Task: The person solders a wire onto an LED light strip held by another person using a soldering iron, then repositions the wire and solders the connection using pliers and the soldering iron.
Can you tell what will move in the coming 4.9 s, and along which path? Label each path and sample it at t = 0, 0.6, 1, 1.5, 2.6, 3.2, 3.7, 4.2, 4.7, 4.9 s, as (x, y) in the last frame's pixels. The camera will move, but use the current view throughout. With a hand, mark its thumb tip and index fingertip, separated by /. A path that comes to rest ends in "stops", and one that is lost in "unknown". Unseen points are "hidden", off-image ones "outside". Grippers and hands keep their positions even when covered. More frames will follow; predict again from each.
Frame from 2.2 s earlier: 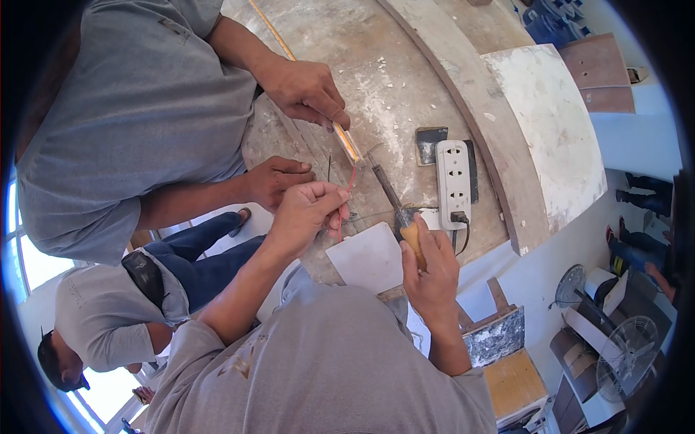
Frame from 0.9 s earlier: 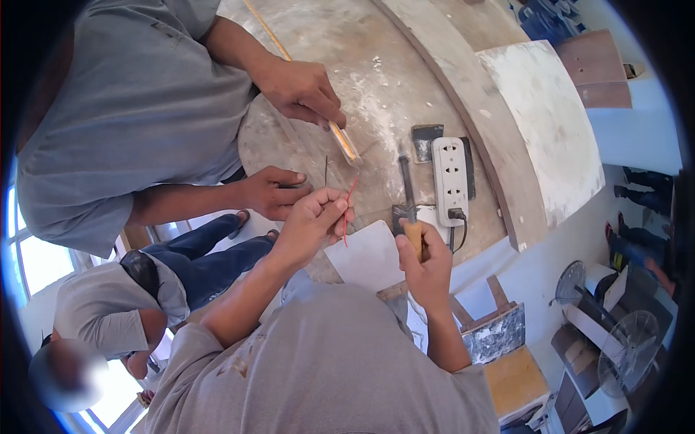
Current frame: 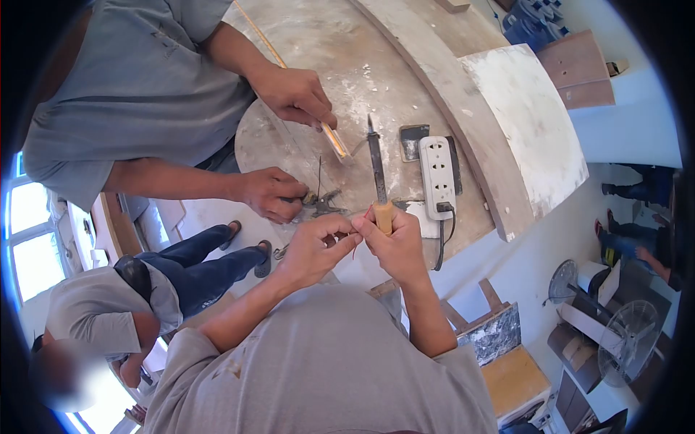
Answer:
soldering iron with wooden handle: (381, 195) (387, 215) (383, 212) stops
short red wire: (355, 240) (332, 193) (336, 188) (338, 186) stops
left hand: (358, 234)/(357, 234) (329, 196)/(331, 198) (333, 192)/(335, 195) (335, 187)/(340, 191) stops
right hand: (357, 218)/(360, 222) (390, 235)/(396, 210) (387, 237)/(394, 208) (382, 235)/(387, 208) stops

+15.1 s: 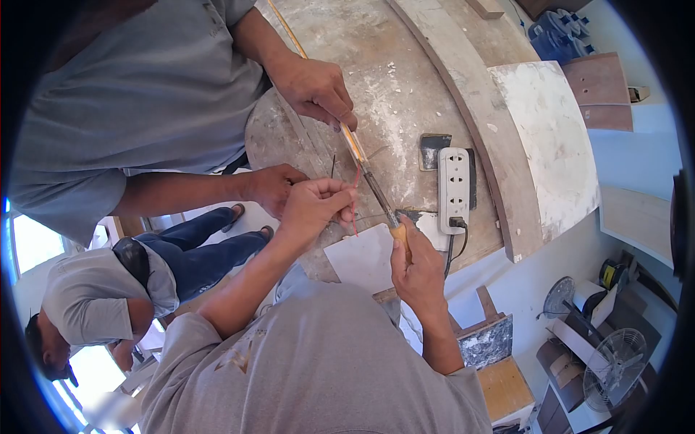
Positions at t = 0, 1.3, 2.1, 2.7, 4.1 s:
soldering iron with wooden handle: (394, 220) (395, 223) (397, 224) (419, 225) (399, 225)
short red wire: (354, 196) (354, 195) (351, 198) (359, 235) (359, 235)
left hand: (353, 190)/(354, 195) (353, 191)/(353, 196) (351, 197)/(349, 200) (352, 225)/(350, 222) (341, 207)/(335, 204)
right hand: (397, 242)/(406, 215) (399, 244)/(403, 220) (400, 246)/(403, 223) (420, 247)/(422, 227) (400, 246)/(406, 222)

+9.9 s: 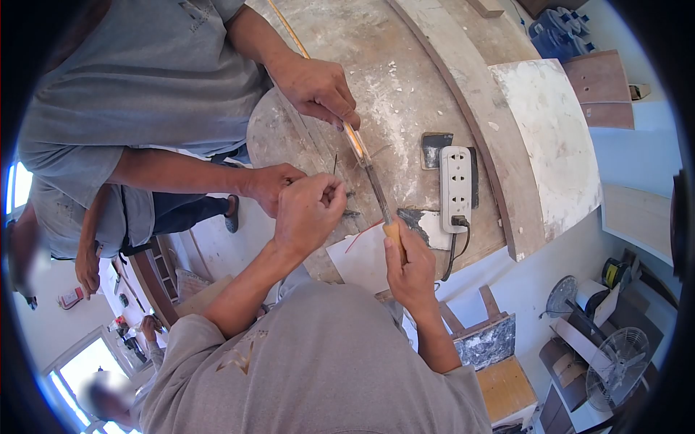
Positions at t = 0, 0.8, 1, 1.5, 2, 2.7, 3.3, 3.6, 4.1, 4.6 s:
soldering iron with wooden handle: (388, 219) (422, 228) (428, 232) (439, 237) (402, 261) (382, 258) stops
short red wire: (359, 233) (359, 233) (359, 233) (368, 227) (334, 216) (336, 223) stops
left hand: (342, 189)/(337, 189) (333, 214)/(330, 212) (344, 235)/(339, 231) (368, 228)/(364, 226) (334, 219)/(332, 220) (334, 229)/(332, 230) stops
right hand: (389, 241)/(395, 217) (417, 252)/(422, 232) (422, 253)/(428, 233) (416, 251)/(425, 240) (400, 276)/(405, 260) (383, 274)/(389, 257) stops

